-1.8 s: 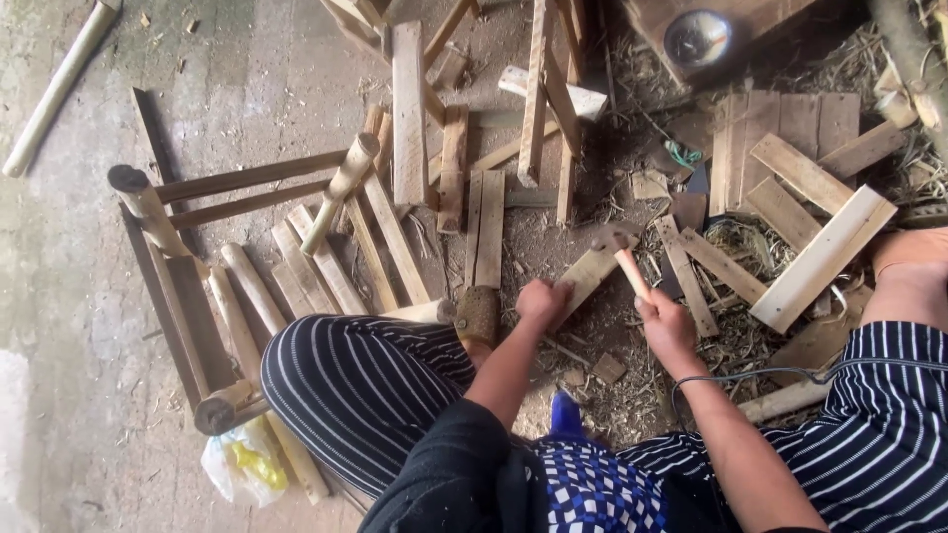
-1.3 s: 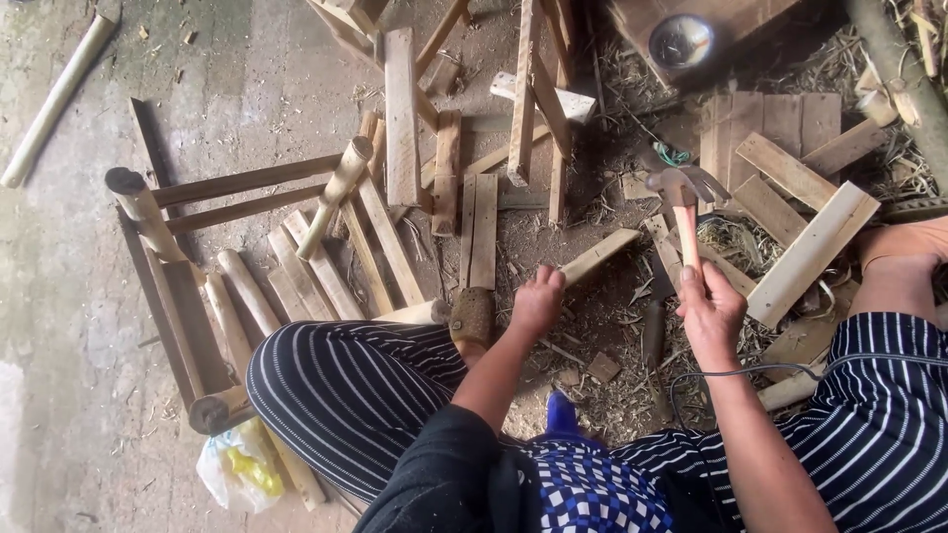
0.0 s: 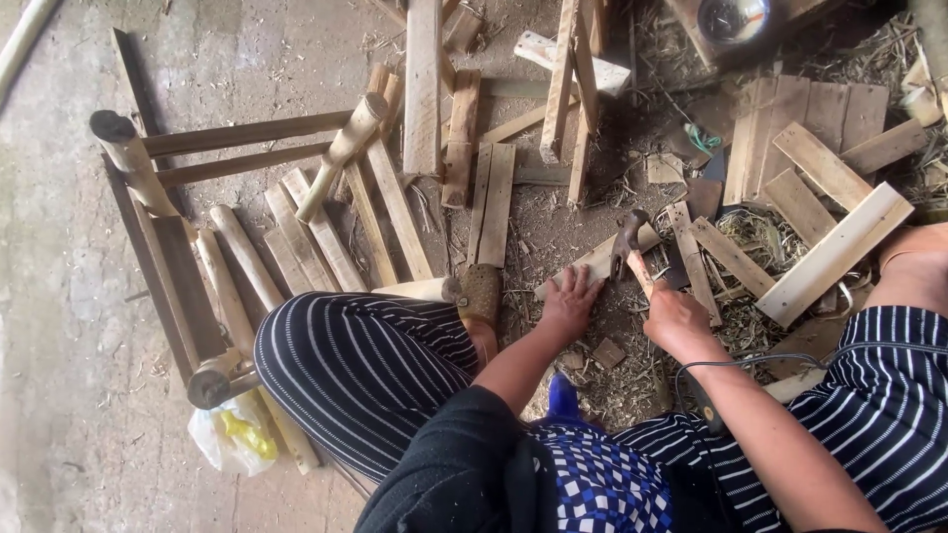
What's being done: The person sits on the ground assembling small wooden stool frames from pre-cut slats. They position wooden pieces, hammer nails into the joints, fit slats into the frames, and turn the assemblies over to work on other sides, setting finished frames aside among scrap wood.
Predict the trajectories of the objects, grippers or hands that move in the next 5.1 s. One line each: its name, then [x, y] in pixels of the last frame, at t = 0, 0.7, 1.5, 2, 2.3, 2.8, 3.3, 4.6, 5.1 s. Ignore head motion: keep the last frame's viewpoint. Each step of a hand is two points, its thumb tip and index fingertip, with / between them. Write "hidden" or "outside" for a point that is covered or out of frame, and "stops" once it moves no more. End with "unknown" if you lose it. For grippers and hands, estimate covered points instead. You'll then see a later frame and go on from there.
claw hammer with black grip: [644, 277] [663, 267] [637, 251] [680, 222] [675, 234] [665, 290] [657, 301] [661, 275] [661, 275]
left hand: [580, 314]/[599, 281] [580, 318]/[604, 278] [588, 334]/[599, 282] [590, 346]/[603, 281] [596, 347]/[603, 280] [592, 341]/[600, 281] [580, 268]/[579, 258] [637, 301]/[639, 312] [572, 308]/[538, 276]
right hand: [652, 322]/[661, 302] [692, 325]/[676, 321] [639, 251]/[648, 249] [743, 196]/[738, 206] [712, 219]/[716, 235] [679, 363]/[677, 330] [649, 371]/[653, 341] [643, 296]/[641, 291] [647, 290]/[650, 293]

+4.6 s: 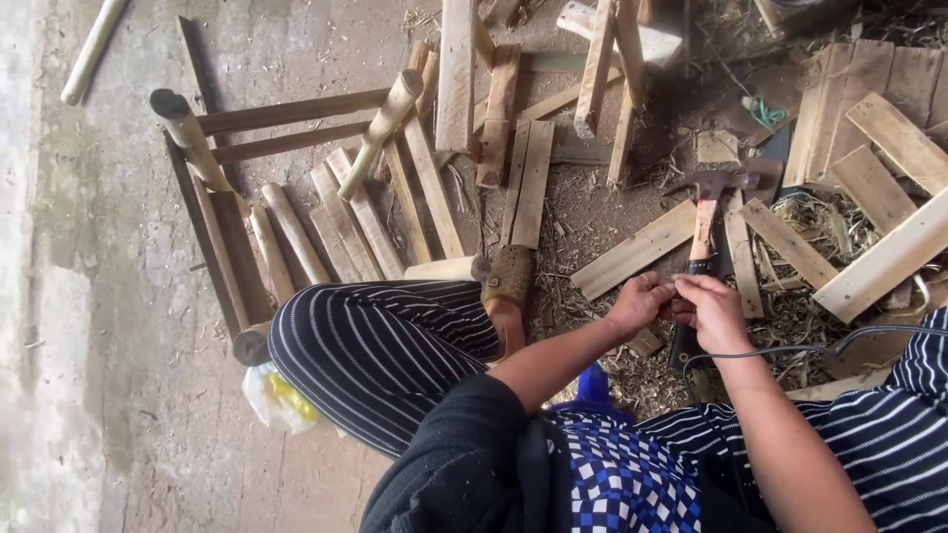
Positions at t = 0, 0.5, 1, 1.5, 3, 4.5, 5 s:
flat wooden slat: [638, 250] [643, 246] [657, 252] [638, 272] stops
small metal nails: [671, 286] hidden hidden hidden hidden [704, 255] [744, 266]
left hand: [673, 284]/[673, 296] [601, 289]/[567, 256] [633, 321]/[629, 293] [564, 279]/[560, 284] [574, 226]/[566, 232] [685, 257]/[679, 275] [576, 329]/[588, 325]
right hand: [679, 280]/[678, 274] [684, 273]/[688, 276] [678, 272]/[685, 277] [675, 280]/[681, 282] [663, 288]/[664, 280] [721, 259]/[710, 248] [789, 245]/[750, 229]

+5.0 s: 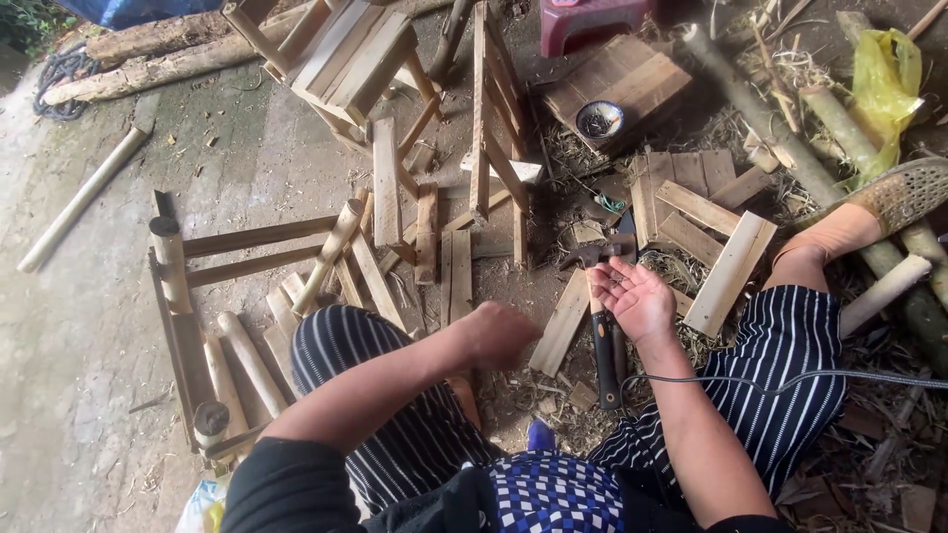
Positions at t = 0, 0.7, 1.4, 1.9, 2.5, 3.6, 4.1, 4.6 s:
small metal nails: [618, 286] [618, 292] [565, 284] [560, 280] hidden [614, 131] hidden hidden
left hand: [508, 348]/[518, 346] [532, 385]/[544, 372] [555, 302]/[559, 295] [549, 300]/[544, 300] [551, 307]/[543, 305] unknown
right hand: [638, 264]/[614, 260] [642, 262]/[614, 258] [592, 263]/[570, 273] [586, 263]/[564, 272] [564, 288]/[560, 285] [625, 105]/[614, 112] [645, 113]/[633, 127] [594, 280]/[602, 285]

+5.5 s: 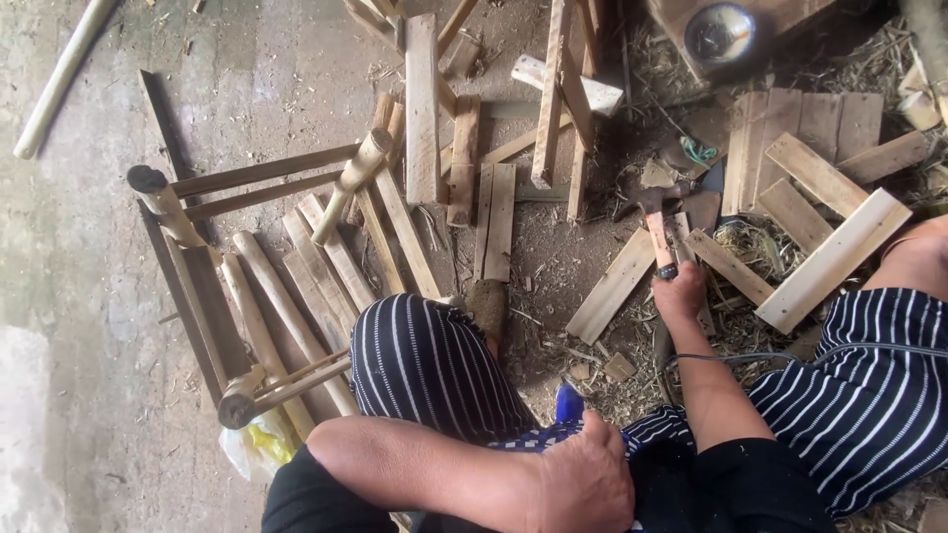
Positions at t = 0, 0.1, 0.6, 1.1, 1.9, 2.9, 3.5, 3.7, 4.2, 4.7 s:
flat wooden slat: [613, 284] [613, 284] [618, 271] [606, 262] [617, 228] [502, 207] stops
wooden frame with three slats: [815, 243] [815, 243] [815, 243] [815, 243] [815, 243] [815, 243] [815, 243] [825, 219] [796, 217] [811, 222]
left hand: [605, 502]/[600, 471] [600, 502]/[596, 475] [604, 497]/[597, 472] [605, 505]/[601, 480] [522, 274]/[535, 254] [477, 277]/[480, 270] [499, 238]/[484, 224] [507, 219]/[504, 200] [608, 389]/[636, 322] [607, 362]/[621, 294]
right hand: [659, 277]/[676, 271] [665, 275]/[679, 261] [597, 288]/[657, 261] [599, 272]/[602, 273] [611, 264]/[611, 255] [601, 285]/[602, 265] [691, 270]/[702, 256] [775, 271]/[810, 270] [758, 263]/[771, 278] [783, 252]/[781, 257]

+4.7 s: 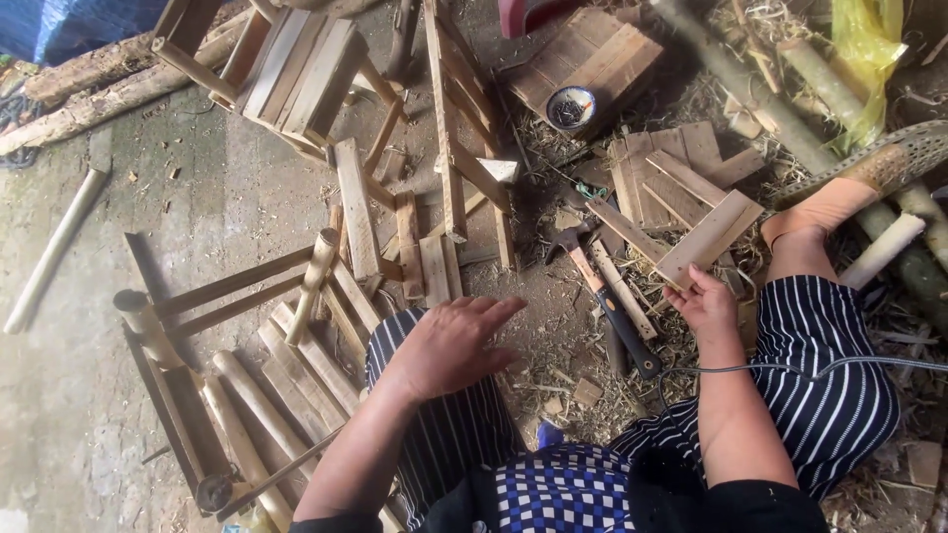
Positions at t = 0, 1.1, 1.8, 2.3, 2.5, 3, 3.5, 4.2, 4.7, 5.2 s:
wooden frame with three slats: [690, 228] [605, 291] [562, 287] [549, 268] [537, 254] [531, 247] [553, 261] [564, 263] [554, 271] [581, 284]
left hand: [520, 353]/[521, 298] [535, 265]/[552, 215] [498, 248]/[501, 233] [471, 249]/[472, 230] [459, 243]/[459, 229] [450, 243]/[451, 229] [486, 271]/[484, 253] [479, 265]/[492, 263] [476, 266]/[487, 267] [536, 323]/[532, 282]
right hand: [692, 261]/[695, 266] [711, 274]/[697, 256] [684, 255]/[671, 251] [639, 268]/[638, 232] [606, 284]/[613, 253] [596, 279]/[624, 238] [536, 307]/[600, 235] [551, 323]/[576, 267] [567, 305]/[581, 261] [694, 217]/[668, 239]

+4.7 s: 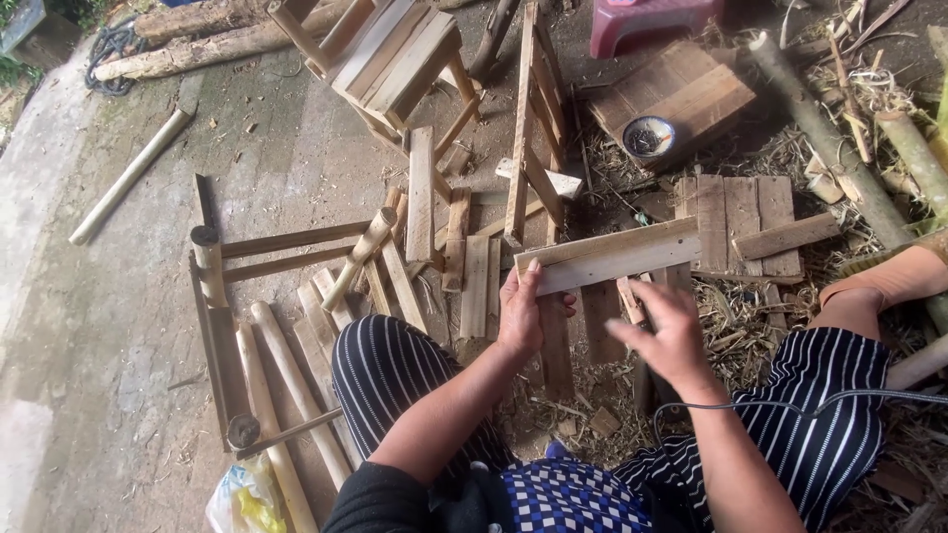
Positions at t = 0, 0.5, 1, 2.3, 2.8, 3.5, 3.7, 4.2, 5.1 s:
claw hammer with black grip: [635, 317] [635, 317] [635, 317] [635, 317] [635, 317] [635, 317] [635, 317] [635, 317] [628, 284]
wooden frame with three slats: [610, 281] [636, 297] [633, 300] [635, 296] [633, 316] [626, 345] [624, 351] [608, 364] [564, 354]
left hand: [531, 263]/[540, 267] [584, 326]/[586, 287] [584, 343]/[589, 310] [571, 319]/[573, 319] [581, 320]/[575, 324] [561, 386]/[580, 317] [580, 374]/[562, 313] [566, 347]/[559, 360] [535, 345]/[521, 353]
right hand: [610, 320]/[633, 282] [756, 261]/[724, 278] [741, 295]/[749, 289] [732, 306]/[741, 292] [726, 304]/[732, 290] [685, 315]/[690, 296] [676, 318]/[679, 299] [653, 312]/[662, 303] [658, 366]/[668, 339]

